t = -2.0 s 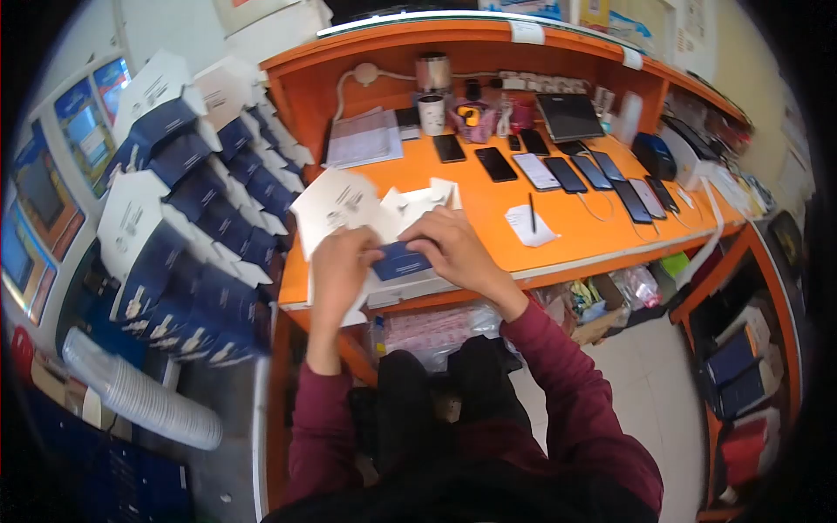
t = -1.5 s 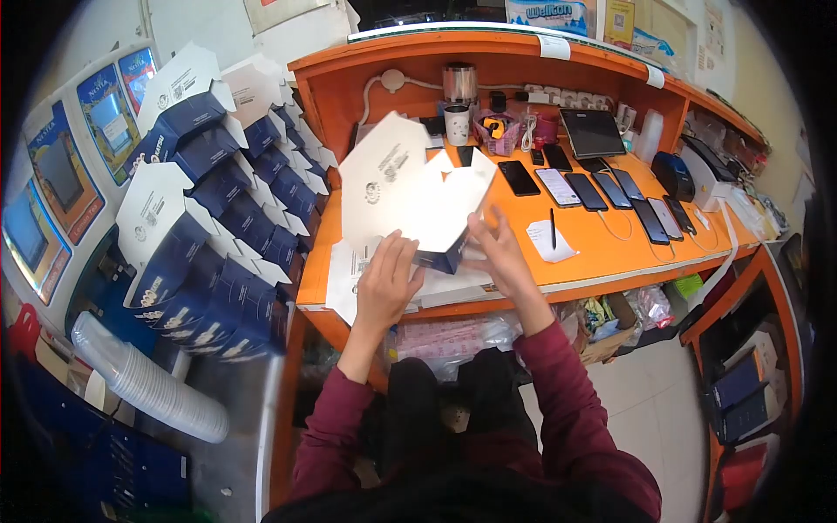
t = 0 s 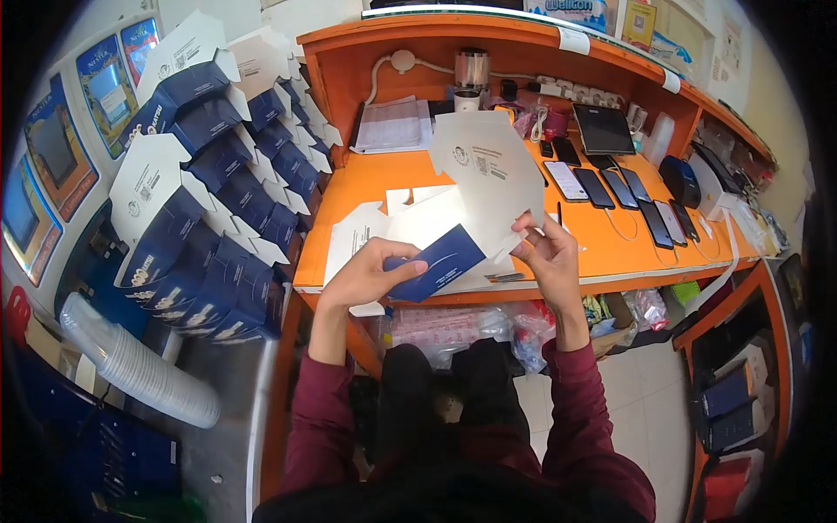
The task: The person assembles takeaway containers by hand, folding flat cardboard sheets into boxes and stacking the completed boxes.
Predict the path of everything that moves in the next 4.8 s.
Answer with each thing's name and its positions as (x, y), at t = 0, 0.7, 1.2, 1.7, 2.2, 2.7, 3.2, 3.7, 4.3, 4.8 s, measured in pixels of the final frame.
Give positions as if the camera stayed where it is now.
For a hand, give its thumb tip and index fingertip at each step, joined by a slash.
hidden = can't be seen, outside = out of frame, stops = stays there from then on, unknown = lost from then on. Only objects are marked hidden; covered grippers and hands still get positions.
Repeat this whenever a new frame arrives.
navy and white cardboard takeaway box: (458, 222) (439, 234) (442, 232) (346, 167) (113, 169) (139, 194) (146, 204) stops
navy and white cardboard takeaway box: (356, 238) (356, 238) (356, 238) (356, 238) (356, 238) (356, 238) (424, 242) (433, 247) (426, 233) (415, 225)
left hand: (428, 267)/(427, 269) (439, 273)/(434, 266) (410, 251)/(406, 228) (384, 265)/(405, 218) (144, 182)/(143, 157) (163, 193)/(144, 188) (465, 291)/(457, 279) (444, 262)/(444, 259) (446, 249)/(446, 251) (408, 253)/(408, 240)
right hand: (506, 250)/(509, 220) (464, 247)/(468, 229) (464, 250)/(474, 245) (437, 246)/(427, 194) (442, 252)/(441, 206) (476, 247)/(473, 215) (509, 282)/(511, 254) (514, 278)/(513, 262) (471, 256)/(472, 249) (451, 257)/(446, 250)

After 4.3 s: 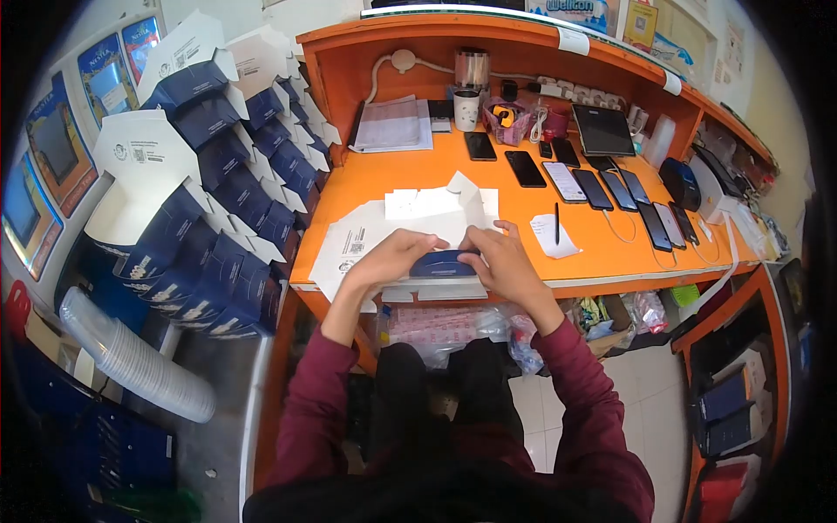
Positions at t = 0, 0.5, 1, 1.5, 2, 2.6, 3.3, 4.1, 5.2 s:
navy and white cardboard takeaway box: (418, 233) (408, 224) (428, 204) (447, 208) (468, 227) (452, 242) (455, 229) (121, 139) (146, 177)
navy and white cardboard takeaway box: hidden hidden (362, 242) (362, 242) (362, 242) (362, 242) (362, 242) (362, 242) (429, 241)
left hand: (440, 248)/(440, 250) (402, 252)/(402, 239) (425, 260)/(425, 221) (452, 228)/(454, 179) (441, 273)/(442, 269) (452, 268)/(441, 265) (427, 255)/(420, 230) (158, 163)/(156, 135) (438, 278)/(434, 272)
right hand: (465, 256)/(466, 249) (444, 257)/(439, 249) (471, 226)/(503, 191) (446, 258)/(473, 230) (519, 221)/(515, 204) (486, 260)/(486, 237) (479, 251)/(488, 245) (421, 269)/(416, 210) (514, 280)/(506, 270)

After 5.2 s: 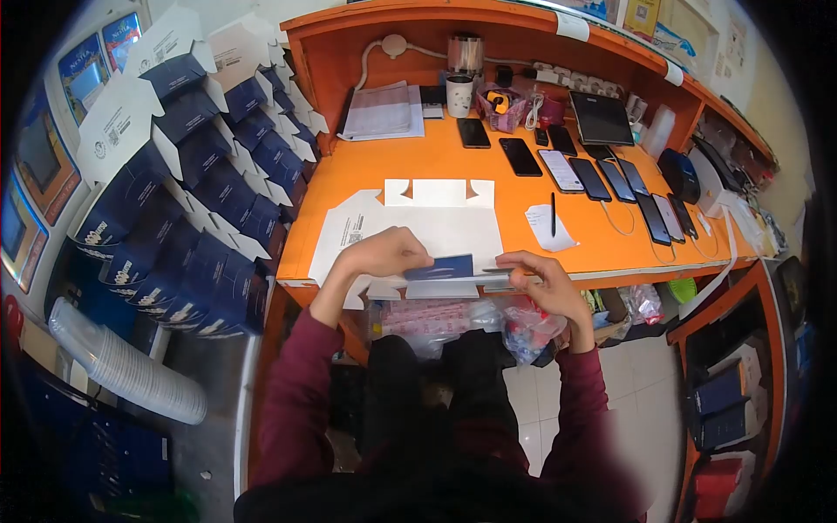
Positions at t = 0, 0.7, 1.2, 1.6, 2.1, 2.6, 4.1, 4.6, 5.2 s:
navy and white cardboard takeaway box: (418, 235) (404, 229) (399, 222) (418, 228) (430, 164) (448, 232) (456, 223) (455, 222) (284, 80)
left hand: (429, 273)/(425, 267) (420, 254)/(420, 244) (383, 248)/(382, 230) (406, 255)/(405, 247) (403, 214)/(404, 187) (434, 284)/(449, 266) (401, 263)/(393, 251) (438, 258)/(451, 227) (328, 199)/(333, 146)
right hand: (509, 277)/(500, 265) (455, 249)/(457, 237) (434, 255)/(430, 246) (472, 217)/(509, 192) (447, 245)/(489, 193) (487, 216)/(473, 199) (488, 228)/(504, 225) (475, 250)/(475, 233) (434, 249)/(478, 146)

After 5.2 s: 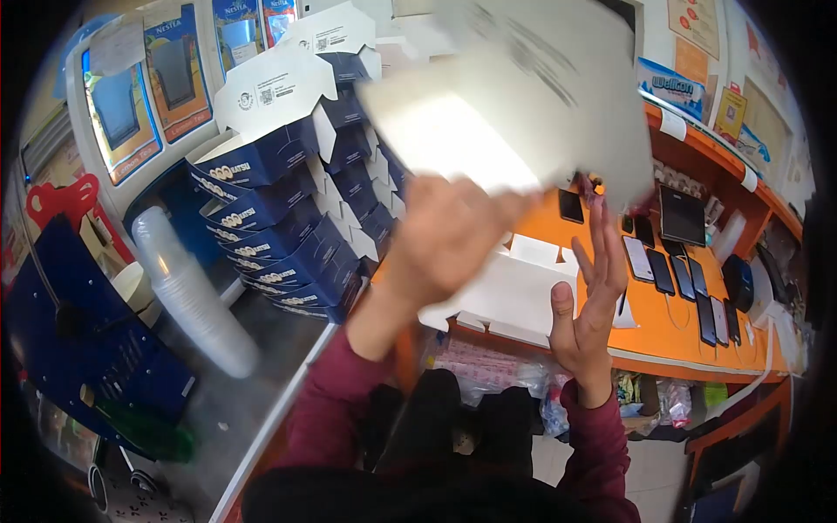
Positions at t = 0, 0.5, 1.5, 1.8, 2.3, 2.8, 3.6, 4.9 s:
navy and white cardboard takeaway box: (484, 124) (248, 109) stops
navy and white cardboard takeaway box: (510, 288) (510, 288) (512, 283) (531, 271) (517, 271) (505, 269) (536, 250) (546, 274)
left hand: (504, 224)/(524, 190) (307, 113)/(292, 81) (514, 300)/(506, 301) (525, 294)/(523, 290) (472, 290)/(474, 275) (489, 284)/(491, 269) (501, 303)/(515, 273) (525, 295)/(523, 296)
right hand: (560, 282)/(606, 219) (563, 287)/(587, 246) (577, 330)/(579, 313) (551, 307)/(554, 299) (549, 299)/(557, 287) (527, 302)/(533, 285) (572, 269)/(566, 265) (570, 306)/(576, 284)

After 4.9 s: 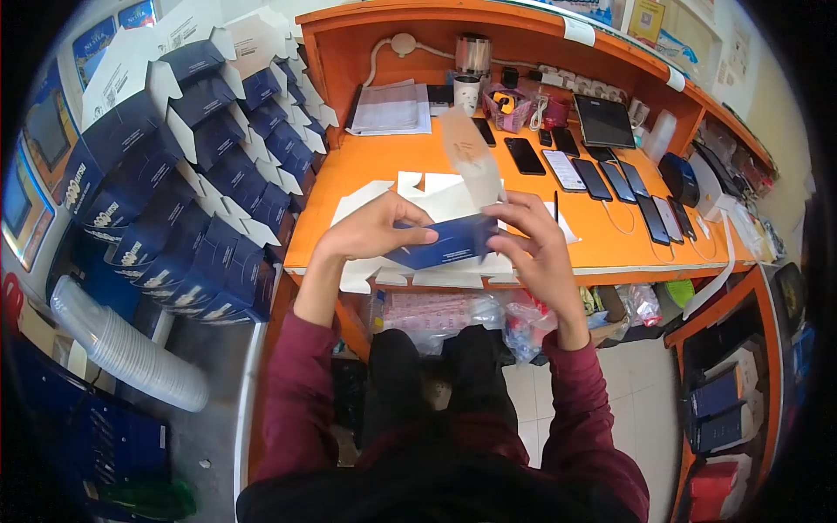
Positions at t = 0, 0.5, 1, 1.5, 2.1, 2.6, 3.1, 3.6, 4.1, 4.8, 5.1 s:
navy and white cardboard takeaway box: (451, 212) (454, 216) (461, 210) (464, 207) (372, 95) (85, 80) (113, 91) stops
navy and white cardboard takeaway box: (360, 212) (360, 212) (360, 212) (360, 212) (360, 212) (360, 212) (360, 212) (427, 227) (426, 228) (427, 220) (415, 217)
left hand: (436, 239)/(436, 240) (444, 246)/(439, 242) (417, 252)/(413, 244) (434, 229)/(440, 211) (411, 211)/(435, 164) (92, 71)/(77, 54) (107, 114)/(94, 86) (458, 290)/(455, 262) (430, 240)/(429, 243) (413, 243)/(409, 233) (397, 227)/(392, 219)
right hand: (491, 240)/(491, 214) (476, 238)/(479, 219) (480, 223)/(496, 221) (479, 233)/(491, 227) (466, 223)/(486, 158) (470, 231)/(488, 175) (491, 232)/(504, 188) (517, 253)/(516, 231) (509, 261)/(508, 249) (478, 231)/(483, 224) (454, 233)/(456, 225)

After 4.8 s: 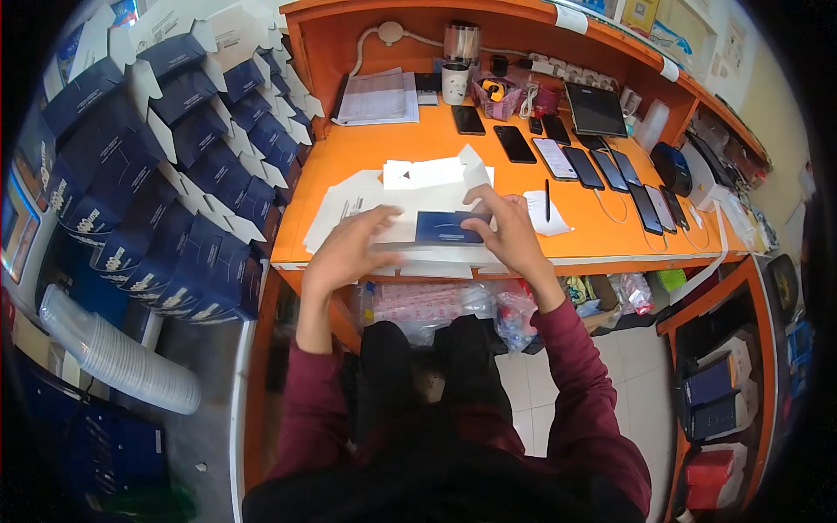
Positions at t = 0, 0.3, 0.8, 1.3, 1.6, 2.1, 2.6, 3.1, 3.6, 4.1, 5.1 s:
navy and white cardboard takeaway box: (416, 212) (404, 209) (422, 199) (439, 137) (420, 214) (477, 196) (450, 217) (436, 218) (428, 179) hidden (92, 79)
navy and white cardboard takeaway box: hidden hidden (351, 215) (351, 215) (351, 215) (351, 215) (351, 215) (351, 215) (351, 215) (351, 215) (420, 219)
left hand: (402, 235)/(397, 225) (385, 219)/(380, 211) (415, 234)/(423, 191) (423, 217)/(413, 162) (434, 244)/(435, 238) (460, 247)/(464, 255) (440, 256)/(437, 252) (421, 247)/(424, 224) (430, 255)/(446, 203) unknown
right hand: (469, 221)/(474, 214) (444, 224)/(446, 215) (437, 213)/(460, 177) (456, 208)/(511, 167) (456, 232)/(492, 182) (502, 212)/(513, 181) (471, 252)/(472, 227) (453, 240)/(469, 231) (461, 232)/(459, 209) (426, 206)/(436, 133) (513, 251)/(505, 239)

